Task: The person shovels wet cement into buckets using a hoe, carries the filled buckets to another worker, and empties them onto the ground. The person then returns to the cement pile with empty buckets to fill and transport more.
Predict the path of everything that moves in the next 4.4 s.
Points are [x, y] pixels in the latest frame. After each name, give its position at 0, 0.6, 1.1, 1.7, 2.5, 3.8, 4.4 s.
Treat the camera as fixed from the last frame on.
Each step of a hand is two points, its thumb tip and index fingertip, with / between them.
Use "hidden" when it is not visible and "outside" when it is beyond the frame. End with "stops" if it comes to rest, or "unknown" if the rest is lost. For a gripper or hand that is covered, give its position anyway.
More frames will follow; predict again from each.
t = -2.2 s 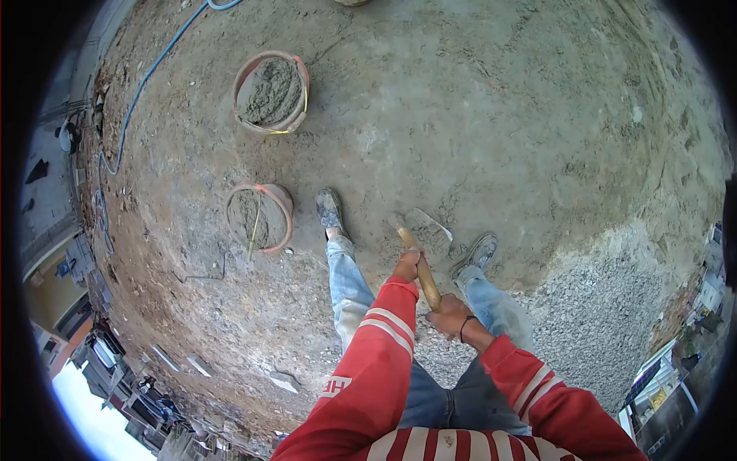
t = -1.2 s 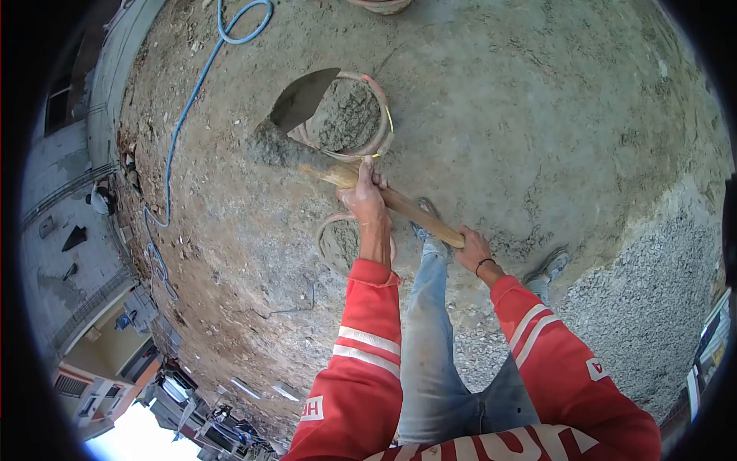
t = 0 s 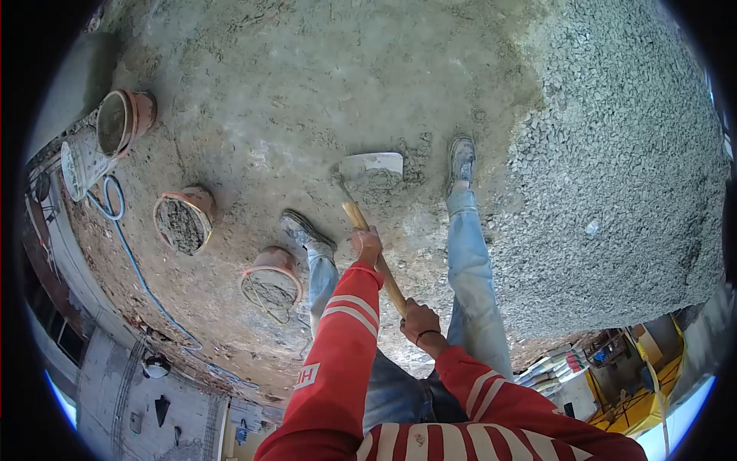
wooden-handled hoe: [362, 221] [343, 299] [198, 276] [227, 239] [395, 221] [163, 269] [180, 109]
left hand: [369, 221]/[366, 228] [356, 264]/[362, 267] [180, 282]/[186, 286] [228, 232]/[229, 239] [406, 226]/[394, 225] [126, 267]/[132, 267] unknown
right hand: [405, 318]/[413, 304] [326, 354]/[332, 361] [311, 335]/[308, 325] [351, 336]/[351, 322] [412, 322]/[419, 312] [226, 193]/[225, 192] [213, 102]/[223, 97]

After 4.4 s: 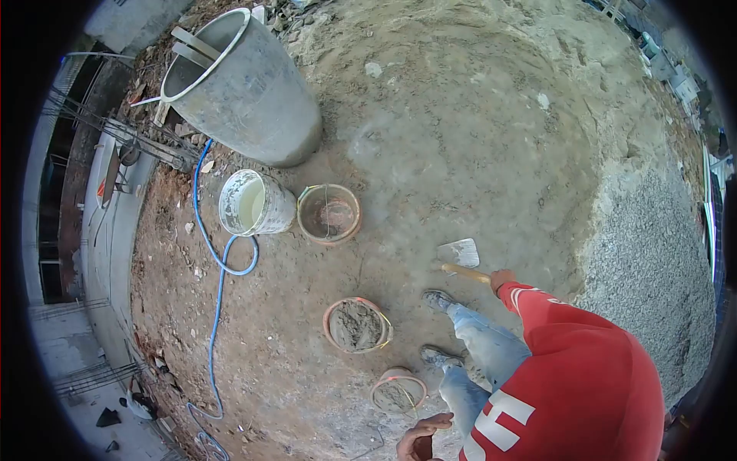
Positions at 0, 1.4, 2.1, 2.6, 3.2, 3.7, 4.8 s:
right hand: [494, 278]/[496, 277] [551, 358]/[552, 353] [546, 370]/[546, 364] [547, 328]/[546, 325] [514, 243]/[517, 244] [509, 247]/[510, 245] [445, 278]/[446, 276]

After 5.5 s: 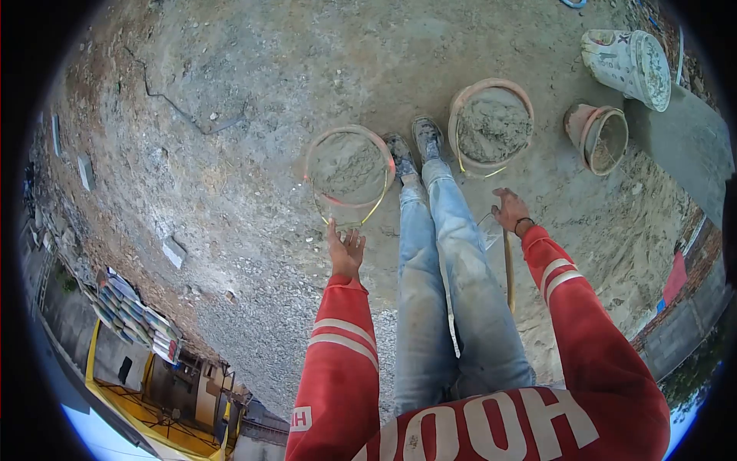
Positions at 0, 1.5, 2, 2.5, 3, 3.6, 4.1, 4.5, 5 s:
orange cement bucket with yellow handle: [492, 124] [538, 154] [548, 145] outside hidden hidden hidden hidden hidden
orange cement bucket with yellow handle: [349, 167] [309, 206] [256, 230] [146, 93] hidden hidden hidden hidden hidden
left hand: [330, 219]/[341, 223] [289, 239]/[290, 245] [216, 264]/[215, 271] [97, 148]/[91, 162] unknown
right hand: [495, 207]/[497, 190] [556, 179]/[559, 191] [591, 148]/[589, 165] unknown

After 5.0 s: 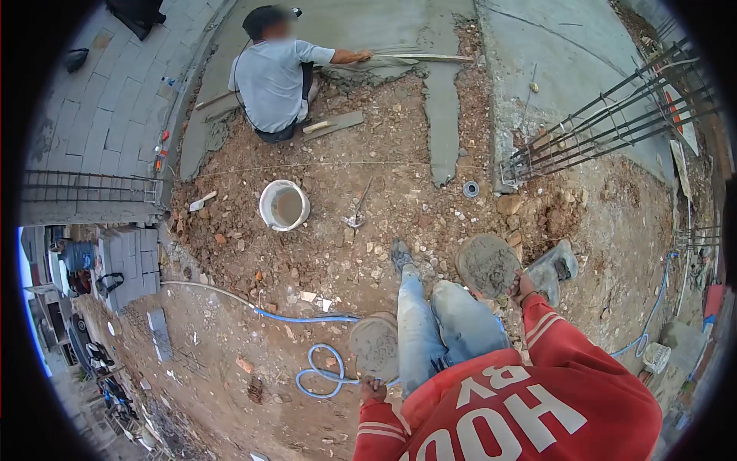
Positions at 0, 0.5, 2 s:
orange cement bucket with yellow handle: [488, 265] [456, 213] [459, 210]
orange cement bucket with yellow handle: [377, 345] [355, 247] [389, 189]
left hand: [368, 372]/[366, 378] [347, 273]/[343, 280] [378, 220]/[375, 227]
right hand: [515, 265]/[518, 273] [474, 214]/[476, 219] [485, 252]/[490, 253]

